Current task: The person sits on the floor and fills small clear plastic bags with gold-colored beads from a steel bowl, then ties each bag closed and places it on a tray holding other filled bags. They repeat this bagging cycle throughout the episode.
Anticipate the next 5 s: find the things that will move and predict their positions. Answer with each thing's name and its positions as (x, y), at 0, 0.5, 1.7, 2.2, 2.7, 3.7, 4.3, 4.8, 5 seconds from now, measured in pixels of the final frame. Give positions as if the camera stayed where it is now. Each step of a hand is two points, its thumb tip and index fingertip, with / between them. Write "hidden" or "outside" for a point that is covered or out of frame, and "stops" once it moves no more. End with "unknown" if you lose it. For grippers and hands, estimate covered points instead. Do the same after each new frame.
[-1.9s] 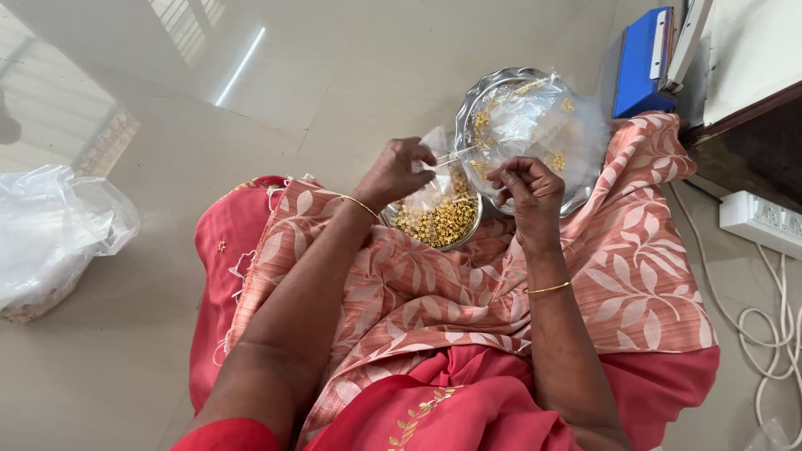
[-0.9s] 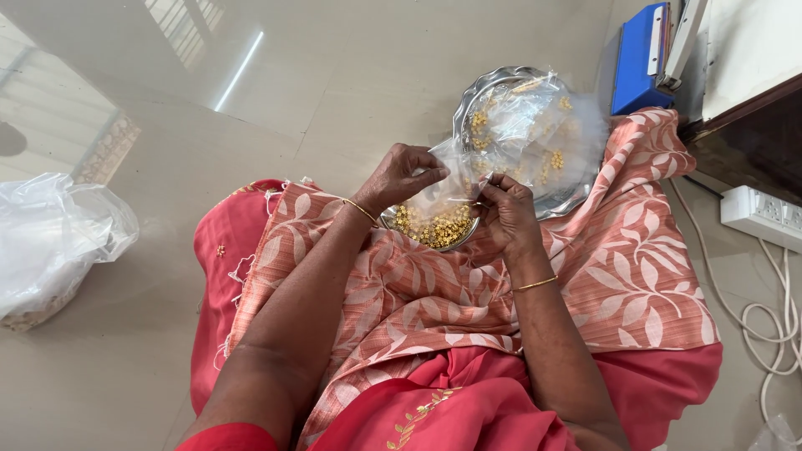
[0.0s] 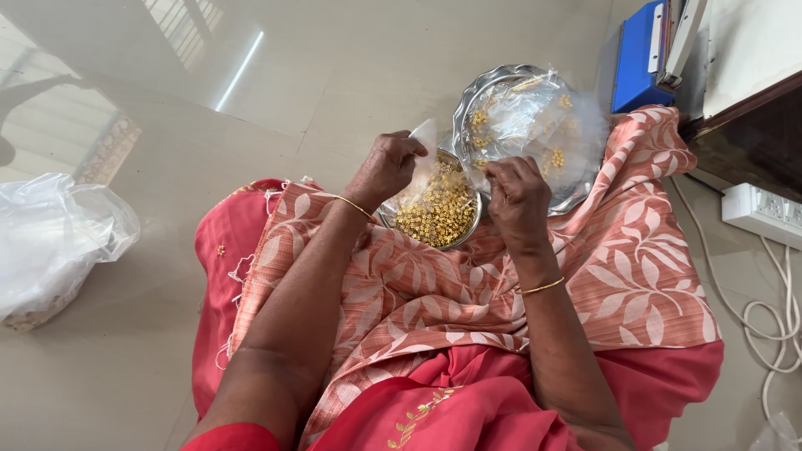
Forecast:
bunch of small clear plastic bags: (430, 169) (420, 157) (379, 143) (411, 150) (444, 161) (444, 191) (438, 188) (444, 186) (427, 170)
left hand: (409, 156)/(424, 155) (400, 136)/(412, 124) (359, 120)/(365, 115) (374, 116)/(386, 113) (439, 151)/(423, 155) (443, 177)/(438, 180) (440, 163)/(434, 166) (441, 161)/(427, 169) (414, 137)/(411, 139)
right hand: (491, 173)/(487, 165) (453, 147)/(458, 131) (396, 185)/(394, 164) (472, 156)/(472, 153) (492, 152)/(495, 145) (449, 179)/(454, 178) (471, 189)/(468, 184) (491, 171)/(485, 172) (498, 170)/(495, 168)

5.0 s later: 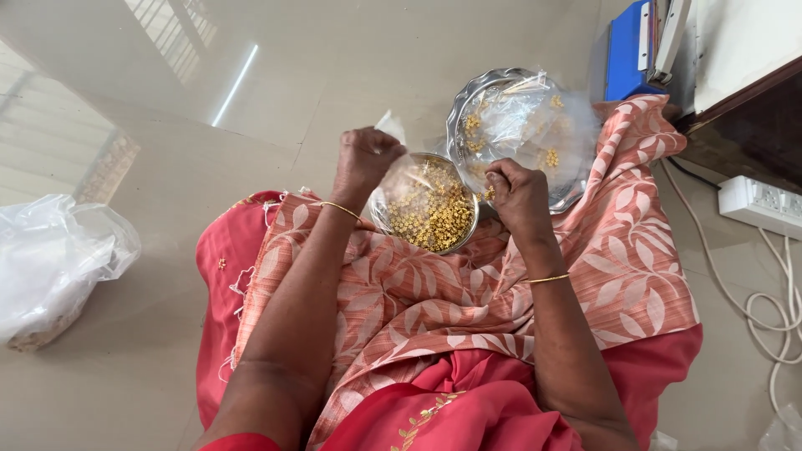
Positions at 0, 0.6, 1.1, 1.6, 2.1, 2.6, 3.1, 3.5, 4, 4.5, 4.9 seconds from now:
bunch of small clear plastic bags: (417, 175) (425, 168) (429, 201) (389, 159) (394, 159) (430, 165) (387, 144) (392, 151) (422, 166) (438, 174) (436, 177)
left hand: (403, 144)/(400, 145) (401, 153)/(415, 149) (440, 186)/(437, 177) (360, 139)/(374, 142) (364, 138)/(376, 137) (425, 158)/(412, 161) (364, 126)/(351, 94) (361, 141)/(378, 139) (385, 152)/(402, 151) (435, 170)/(429, 167) (426, 167)/(427, 171)
right hand: (488, 172)/(484, 170) (472, 174)/(466, 169) (428, 180)/(433, 162) (421, 206)/(427, 173) (438, 190)/(437, 188) (461, 170)/(460, 168) (421, 197)/(430, 186) (423, 199)/(423, 191) (476, 169)/(482, 162) (471, 166)/(478, 162) (446, 182)/(449, 156)

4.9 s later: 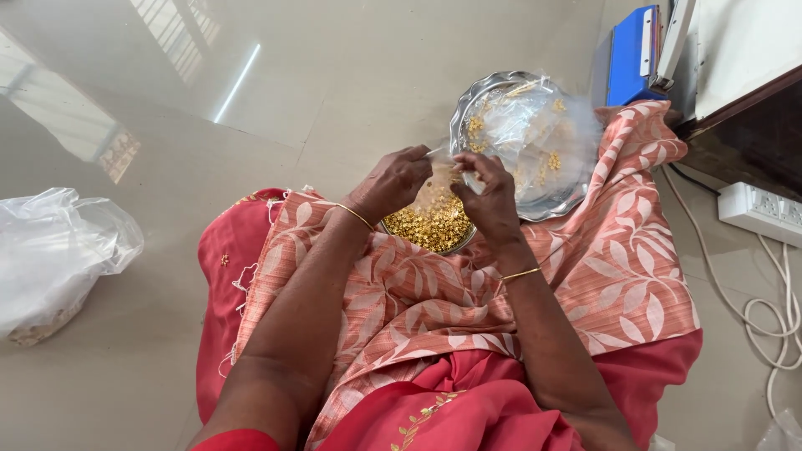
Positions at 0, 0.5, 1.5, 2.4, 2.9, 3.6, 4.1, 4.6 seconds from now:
bunch of small clear plastic bags: (440, 179) (435, 170) (445, 185) (446, 187) (444, 179) (387, 138) (390, 149) (391, 151)
left hand: (429, 169)/(430, 172) (409, 155)/(421, 157) (451, 196)/(444, 186) (442, 189)/(441, 186) (425, 166)/(431, 171) (347, 119)/(353, 100) (362, 137)/(372, 132) (359, 140)/(371, 133)
right hand: (449, 184)/(453, 158) (474, 178)/(468, 172) (471, 174)/(473, 182) (459, 181)/(457, 177) (484, 165)/(475, 162) (433, 181)/(438, 163) (441, 199)/(447, 158) (443, 188)/(442, 178)

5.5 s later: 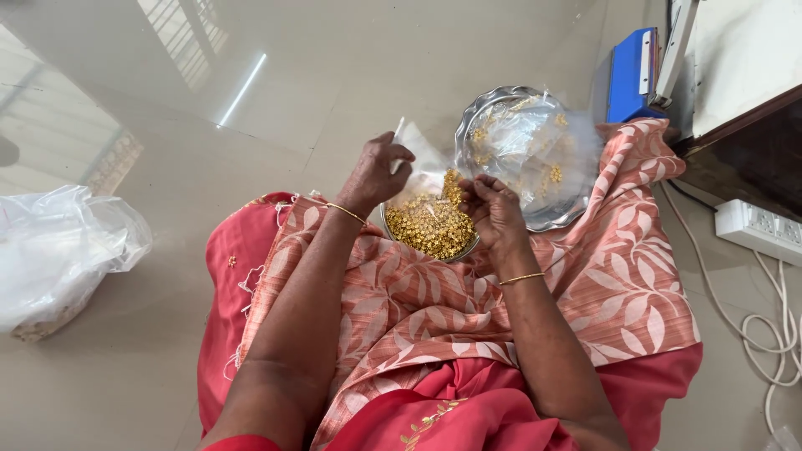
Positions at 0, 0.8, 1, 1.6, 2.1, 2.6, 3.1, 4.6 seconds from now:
bunch of small clear plastic bags: (426, 169) (443, 183) (439, 197) (434, 173) (441, 181) (430, 180) (437, 191) (439, 185)
left hand: (401, 163)/(410, 159) (439, 180)/(432, 184) (443, 190)/(429, 188) (415, 163)/(420, 162) (431, 173)/(431, 180) (425, 168)/(418, 174) (440, 184)/(436, 185) (440, 182)/(440, 170)
right hand: (476, 180)/(478, 177) (457, 188)/(463, 169) (449, 196)/(457, 197) (466, 180)/(479, 200) (493, 169)/(484, 177) (450, 197)/(447, 200) (444, 196)/(445, 189) (461, 181)/(460, 184)

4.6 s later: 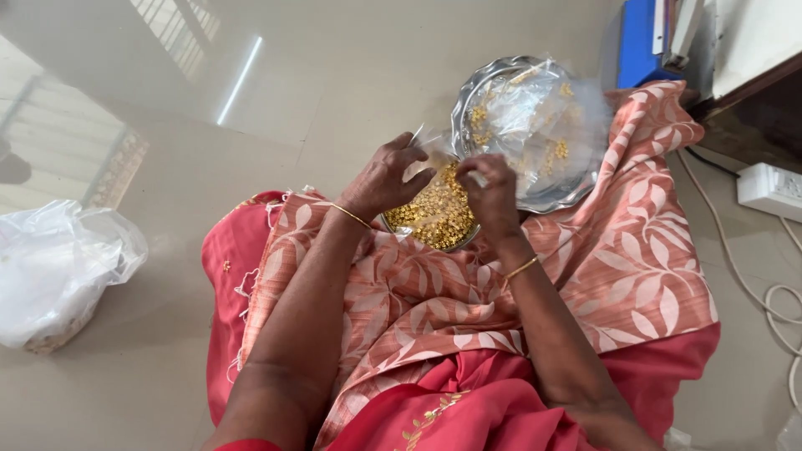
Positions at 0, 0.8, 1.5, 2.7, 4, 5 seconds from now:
bunch of small clear plastic bags: (432, 175) (420, 162) (424, 173) (438, 183) (423, 169) (434, 177)
left hand: (433, 174)/(432, 161) (413, 147)/(405, 151) (391, 148)/(395, 149) (439, 175)/(440, 170) (398, 155)/(409, 152) (424, 169)/(424, 167)
right hand: (456, 170)/(455, 174) (444, 195)/(455, 172) (471, 172)/(469, 169) (451, 176)/(452, 172) (453, 183)/(453, 182) (461, 177)/(458, 174)

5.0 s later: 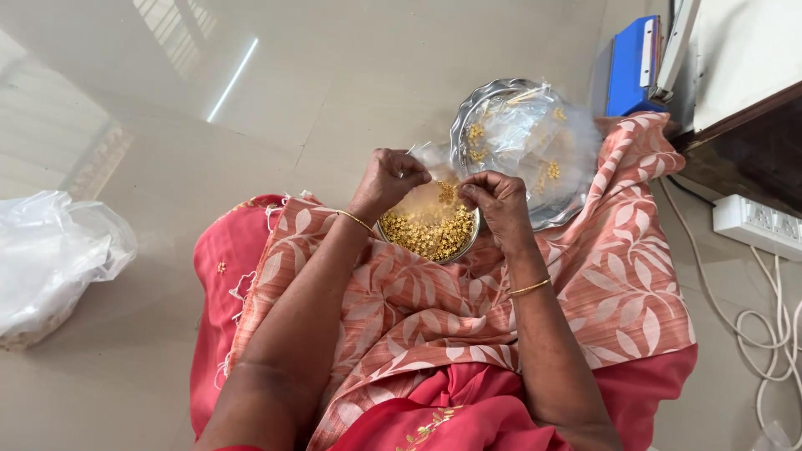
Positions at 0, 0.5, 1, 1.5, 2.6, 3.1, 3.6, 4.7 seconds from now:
bunch of small clear plastic bags: (436, 185) (440, 186) (437, 185) (425, 167) (453, 203) (459, 218) (507, 252) (526, 235)
scalloped steel tray of bead bags: (521, 153) (521, 153) (521, 153) (521, 153) (521, 153) (521, 153) (521, 153) (542, 158)
left hand: (427, 177)/(427, 175) (436, 177)/(429, 178) (433, 177)/(431, 176) (413, 151)/(411, 152) (443, 195)/(447, 158) (449, 206)/(460, 192) (492, 229)/(501, 205) (509, 211)/(503, 223)
right hand: (463, 187)/(461, 184) (471, 173)/(471, 191) (466, 180)/(462, 183) (462, 190)/(462, 183) (441, 232)/(453, 213) (476, 233)/(468, 211) (524, 247)/(518, 240) (558, 217)/(566, 198)

